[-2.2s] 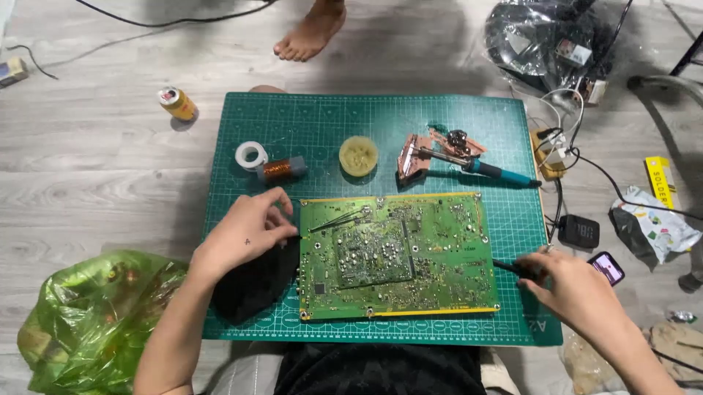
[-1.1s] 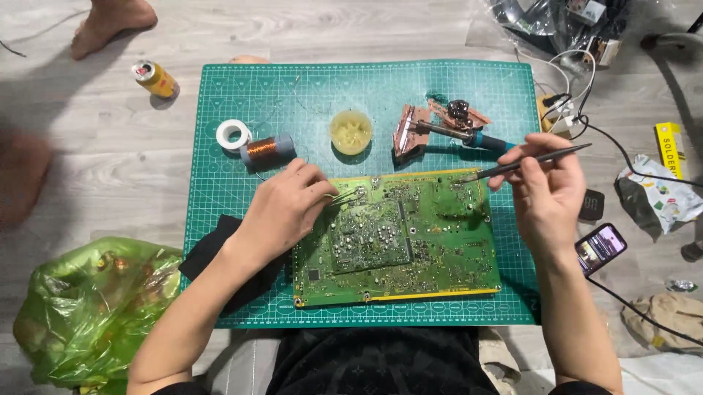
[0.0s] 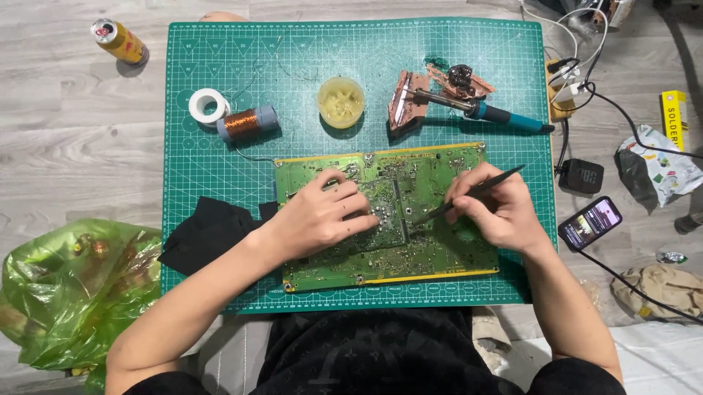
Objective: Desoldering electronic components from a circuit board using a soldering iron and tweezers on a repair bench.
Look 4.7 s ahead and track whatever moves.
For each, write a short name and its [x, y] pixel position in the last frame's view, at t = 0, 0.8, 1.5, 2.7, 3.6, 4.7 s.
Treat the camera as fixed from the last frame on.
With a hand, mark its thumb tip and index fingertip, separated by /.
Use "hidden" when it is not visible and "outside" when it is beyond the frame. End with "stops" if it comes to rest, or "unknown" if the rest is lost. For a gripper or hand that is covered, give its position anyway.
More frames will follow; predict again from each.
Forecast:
black craft knife: [467, 195] [446, 211] [444, 212] [445, 203] stops
left hand: [369, 214]/[371, 220] [379, 216]/[373, 223] [379, 217]/[373, 223] [382, 222]/[374, 225] [390, 225]/[375, 230] [380, 213]/[374, 217]
right hand: [452, 197]/[454, 199] [421, 213]/[428, 219] [420, 213]/[427, 219] [423, 209]/[427, 211] stops

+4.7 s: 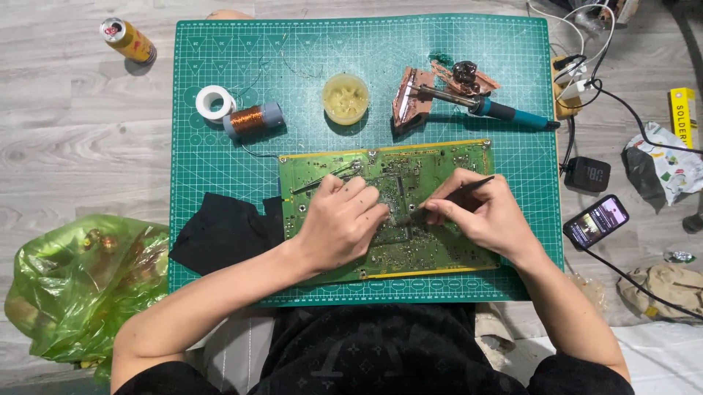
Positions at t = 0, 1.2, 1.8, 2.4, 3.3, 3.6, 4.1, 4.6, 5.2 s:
black craft knife: [448, 197] [454, 201] [452, 199] [449, 205] [449, 206] [447, 209] [448, 207] [447, 207] [466, 202]
left hand: [383, 209]/[377, 213] [391, 225]/[380, 222] [388, 227]/[379, 225] [382, 217]/[378, 215] [390, 244]/[385, 244] [378, 211]/[374, 213] [379, 214]/[373, 216] [373, 206]/[366, 203] [314, 135]/[298, 95]
right hand: [426, 204]/[428, 208] [430, 204]/[432, 208] [428, 203]/[430, 207] [428, 206]/[430, 209] [426, 206]/[428, 210] [427, 208]/[430, 212] [426, 207]/[429, 210] [426, 208]/[429, 211] [439, 201]/[443, 200]

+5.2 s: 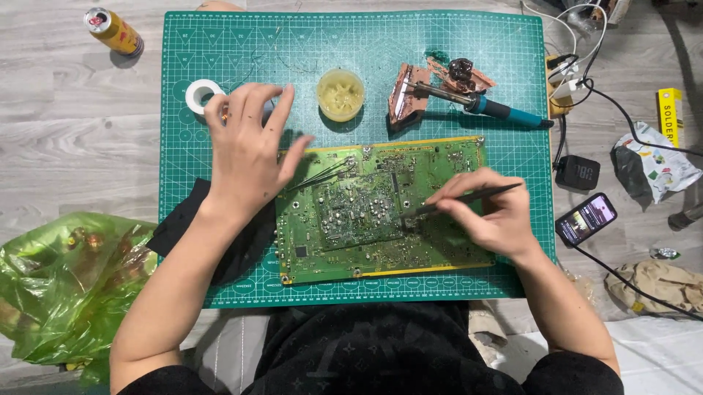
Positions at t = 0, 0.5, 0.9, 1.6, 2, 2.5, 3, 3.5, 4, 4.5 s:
black craft knife: [464, 200] [461, 190] [398, 221] [277, 132] [293, 131] [283, 143] [273, 160] [272, 160] stops
black tweezers: [314, 178] [314, 178] [314, 178] [314, 178] [314, 178] [314, 178] [314, 178] [314, 178] [318, 200] hidden
teal soldering iron: [478, 104] [478, 104] [478, 104] [478, 104] [484, 98] [500, 135] [481, 165] [488, 171] [484, 176] [496, 172]
left hand: [309, 131]/[293, 90] [359, 215]/[373, 206] [380, 229]/[389, 211] [298, 126]/[307, 121] [305, 136]/[316, 133] [298, 144]/[304, 138] [291, 161]/[285, 156] [321, 178]/[310, 168] [333, 208]/[332, 203] [364, 220]/[361, 218]
right hand: [436, 199]/[440, 198] [444, 196]/[444, 196] [389, 236]/[393, 244] [527, 121]/[498, 135] [518, 96]/[502, 120] [535, 117]/[514, 124] [509, 146]/[496, 151] [521, 144]/[503, 157] [505, 146]/[494, 159] [521, 140]/[510, 154]

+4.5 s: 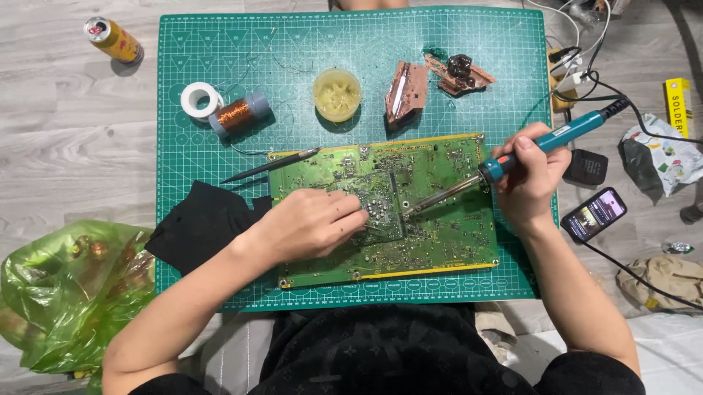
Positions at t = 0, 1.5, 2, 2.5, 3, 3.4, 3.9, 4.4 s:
black tweezers: hidden [321, 203] [323, 195] [325, 186] [317, 194] [311, 200] [303, 207] [326, 202]
teal soldering iron: [493, 170] [516, 163] [543, 154] [537, 153] [539, 152] [546, 150] stops
small square green circuit board: [361, 210] [360, 213] [362, 223] [358, 220] [355, 218] [370, 226] [359, 224] [367, 225]
left hand: [361, 221]/[358, 220] [343, 258]/[300, 209] [312, 203]/[393, 173] [365, 283]/[326, 157] [349, 271]/[322, 189] [330, 266]/[383, 172] [350, 292]/[295, 191] [339, 271]/[327, 185]
right hand: [521, 137]/[510, 151] [546, 133]/[541, 147] [577, 124]/[571, 140] [576, 123]/[570, 135] [578, 121]/[571, 134] [586, 119]/[579, 130] stops

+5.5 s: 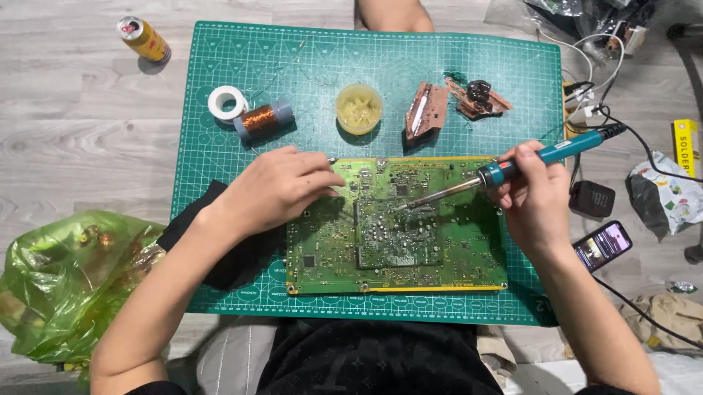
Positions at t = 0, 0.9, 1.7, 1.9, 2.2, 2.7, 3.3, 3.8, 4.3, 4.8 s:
black tweezers: [323, 189] [340, 198] stops
teal soldering iron: [493, 174] [463, 184] [462, 185] [458, 187] stops
left hand: [333, 189]/[337, 180] [348, 193]/[346, 200] [346, 194]/[346, 198] [347, 196]/[346, 199] [347, 197]/[346, 199] [344, 192]/[348, 198] [343, 191]/[346, 200] stops
right hand: [519, 146]/[510, 163] [487, 159]/[472, 170] [483, 159]/[471, 172] [478, 161]/[467, 172] stops

